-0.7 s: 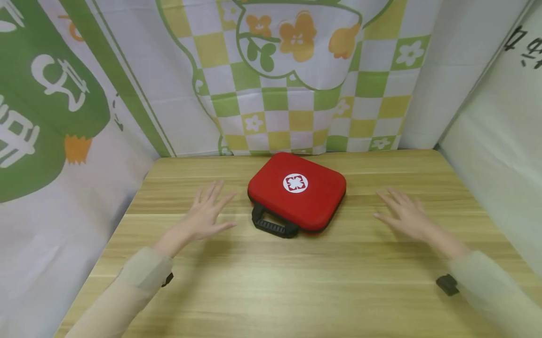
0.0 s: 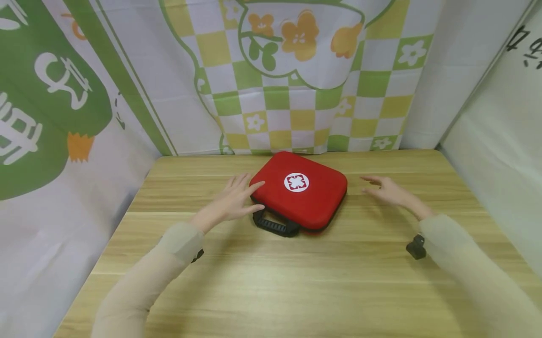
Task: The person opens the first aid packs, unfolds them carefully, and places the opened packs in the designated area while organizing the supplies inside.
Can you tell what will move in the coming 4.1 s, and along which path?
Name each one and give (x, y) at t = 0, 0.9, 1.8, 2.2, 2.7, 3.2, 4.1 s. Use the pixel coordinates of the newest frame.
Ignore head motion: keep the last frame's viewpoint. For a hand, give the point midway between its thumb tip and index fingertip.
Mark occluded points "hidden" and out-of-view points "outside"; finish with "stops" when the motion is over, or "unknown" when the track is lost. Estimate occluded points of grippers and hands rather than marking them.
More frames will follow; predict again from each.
left hand: (268, 194) (283, 196) unknown
right hand: (364, 182) (348, 177) (345, 177) (345, 179) (353, 187) (354, 195) (343, 228)

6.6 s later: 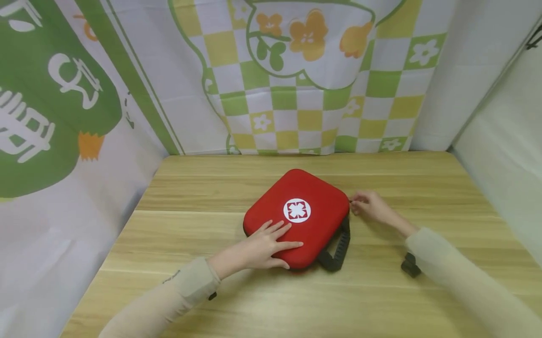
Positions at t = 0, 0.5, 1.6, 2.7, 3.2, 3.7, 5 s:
red first aid case: (296, 219) (297, 215) (299, 204) (309, 205) (302, 210) (296, 215) (297, 213)
right hand: (354, 203) (352, 228) (339, 250) (360, 242) (362, 222) (356, 204) (355, 236)

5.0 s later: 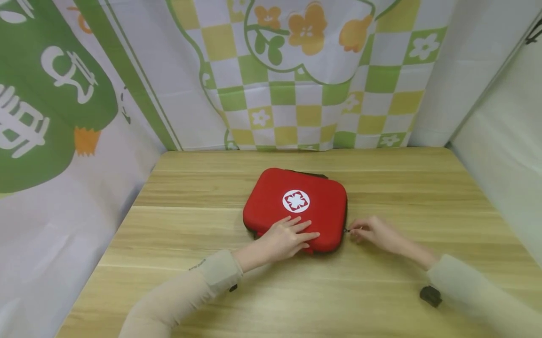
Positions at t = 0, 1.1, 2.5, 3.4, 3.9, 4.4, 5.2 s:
red first aid case: (296, 209) (296, 209) (295, 209) (299, 199) (301, 196) stops
left hand: (317, 239) (316, 239) (302, 237) (279, 211) (273, 197) (278, 199) (304, 222)
right hand: (354, 233) (323, 262) (344, 182) (347, 196) (346, 211) (351, 209) (343, 200)

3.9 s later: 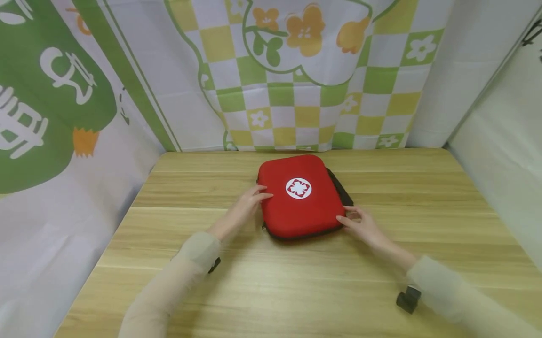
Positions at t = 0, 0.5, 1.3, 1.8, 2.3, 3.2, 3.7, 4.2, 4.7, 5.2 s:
red first aid case: (300, 196) (300, 196) (300, 196) (299, 194) (299, 193) (295, 188) (288, 194) (269, 197) (279, 203) (285, 210)
left hand: (271, 197) (276, 199) (302, 222) (301, 219) (297, 217) (275, 210) (254, 207) (211, 192) (204, 211) (210, 227)
right hand: (344, 212) (349, 210) (342, 201) (341, 197) (341, 194) (340, 220) (338, 231) (343, 236) (359, 244) (369, 251)

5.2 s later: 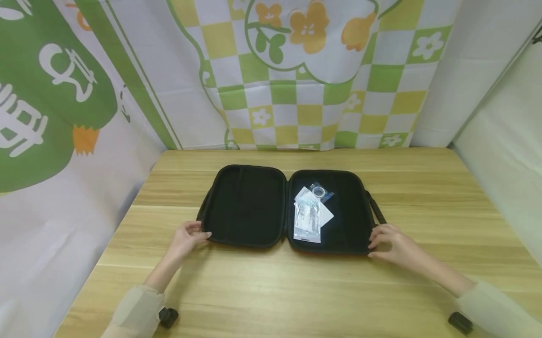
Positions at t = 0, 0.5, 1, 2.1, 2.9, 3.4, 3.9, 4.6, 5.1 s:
teal and silver sachet: (307, 222) (307, 222) (307, 222) (307, 222) (314, 226) (315, 230) (314, 229) (320, 220) (303, 208)
left hand: (211, 227) (217, 237) (212, 225) (296, 203) (310, 204) (311, 213) (311, 210) (314, 208) (298, 199)
right hand: (372, 252) (380, 257) (379, 250) (380, 216) stops

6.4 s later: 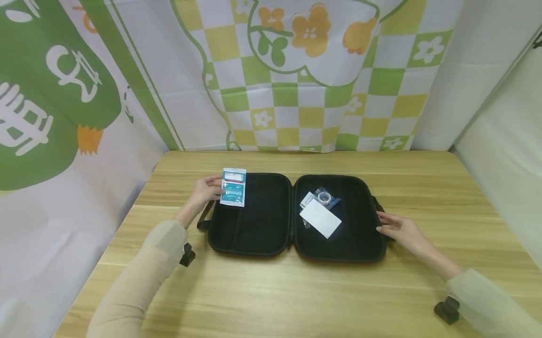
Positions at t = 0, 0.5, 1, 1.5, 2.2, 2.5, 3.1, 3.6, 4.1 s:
teal and silver sachet: (234, 187) (226, 190) (231, 194) (243, 194) (251, 195) (253, 195) stops
left hand: (229, 183) (221, 186) (227, 191) (238, 190) (246, 191) stops

